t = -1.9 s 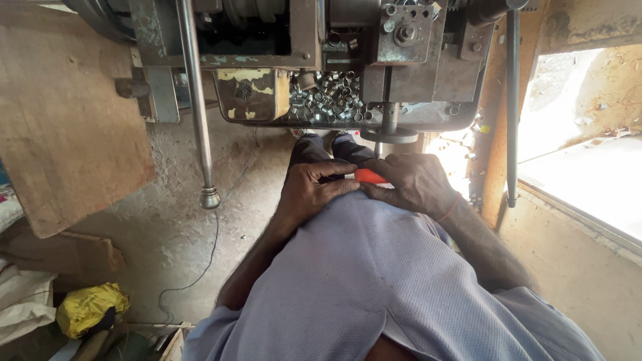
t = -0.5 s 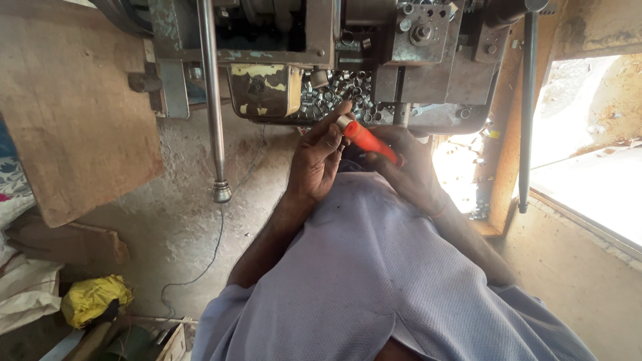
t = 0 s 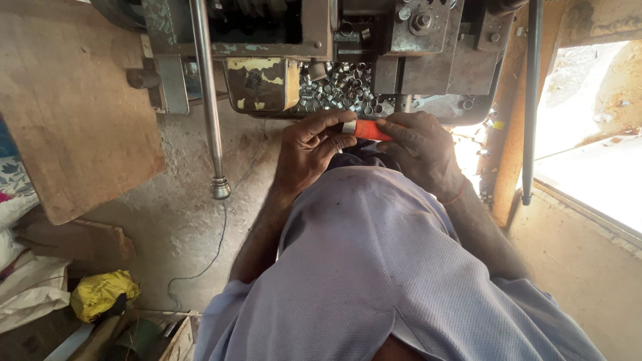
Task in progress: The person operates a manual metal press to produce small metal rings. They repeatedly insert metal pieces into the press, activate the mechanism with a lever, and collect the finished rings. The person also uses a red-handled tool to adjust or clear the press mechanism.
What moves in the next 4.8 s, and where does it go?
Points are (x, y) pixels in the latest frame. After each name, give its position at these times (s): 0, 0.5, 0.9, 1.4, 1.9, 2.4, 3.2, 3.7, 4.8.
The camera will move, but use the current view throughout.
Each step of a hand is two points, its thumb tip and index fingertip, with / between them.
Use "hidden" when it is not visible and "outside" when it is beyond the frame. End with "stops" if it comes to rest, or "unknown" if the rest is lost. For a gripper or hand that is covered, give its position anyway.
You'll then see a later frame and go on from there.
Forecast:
red-handled tool: (372, 130) (371, 135) (368, 137) (373, 143) (389, 163) (447, 139) (447, 118) (448, 101) hidden
small metal ring: (349, 127) (349, 133) (347, 134) (350, 139) (365, 162) hidden hidden hidden hidden
long shiny steel lever with ball end: (209, 90) (209, 90) (209, 90) (209, 90) (209, 90) (209, 90) (209, 90) (221, 22) (225, 20)
left hand: (351, 139)/(352, 117) (356, 142)/(354, 122) (354, 141)/(353, 123) (359, 149)/(357, 129) (373, 172)/(372, 155) (337, 121)/(338, 118) (198, 150)/(208, 150) (242, 126)/(217, 108) (249, 131)/(235, 117)
right hand: (380, 150)/(383, 122) (382, 153)/(380, 126) (380, 155)/(379, 131) (382, 156)/(381, 133) (380, 171)/(388, 155) (453, 119)/(437, 128) (460, 68)/(491, 27) (449, 35)/outside outside

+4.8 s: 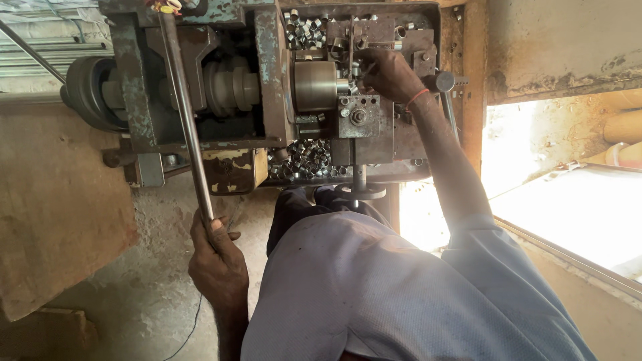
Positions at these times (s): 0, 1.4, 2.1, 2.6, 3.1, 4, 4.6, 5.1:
right hand: (365, 74)/(357, 58) (356, 87)/(351, 70) (368, 64)/(361, 56) (364, 65)/(358, 57) (394, 50)/(391, 41) (378, 88)/(391, 81) (378, 89)/(384, 82) (377, 83)/(391, 65)

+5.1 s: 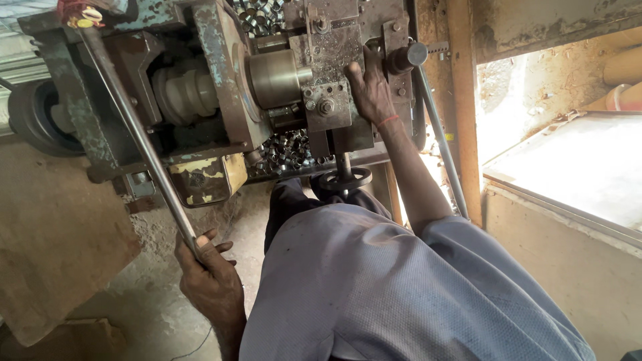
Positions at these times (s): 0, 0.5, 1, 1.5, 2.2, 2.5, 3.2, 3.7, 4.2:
long shiny steel lever with ball end: (142, 144) (145, 145) (139, 147) (144, 149) (150, 144) (149, 146) (149, 140) (152, 147) (164, 154)
dark gray feed lever: (442, 140) (442, 140) (442, 140) (442, 140) (442, 140) (442, 140) (442, 140) (442, 140) (454, 98)
left hand: (201, 239)/(187, 226) (204, 239)/(192, 225) (197, 242)/(193, 226) (194, 242)/(191, 225) (202, 242)/(188, 222) (202, 246)/(183, 224) (192, 243)/(182, 227) (200, 240)/(175, 213) (209, 217)/(185, 186)
right hand: (354, 64)/(369, 40) (365, 66)/(370, 45) (395, 134)/(386, 132) (289, 147)/(279, 125) (292, 116)/(277, 97) (284, 101)/(266, 77) (302, 182)/(298, 173) (363, 212)/(366, 207) (457, 129)/(470, 143)

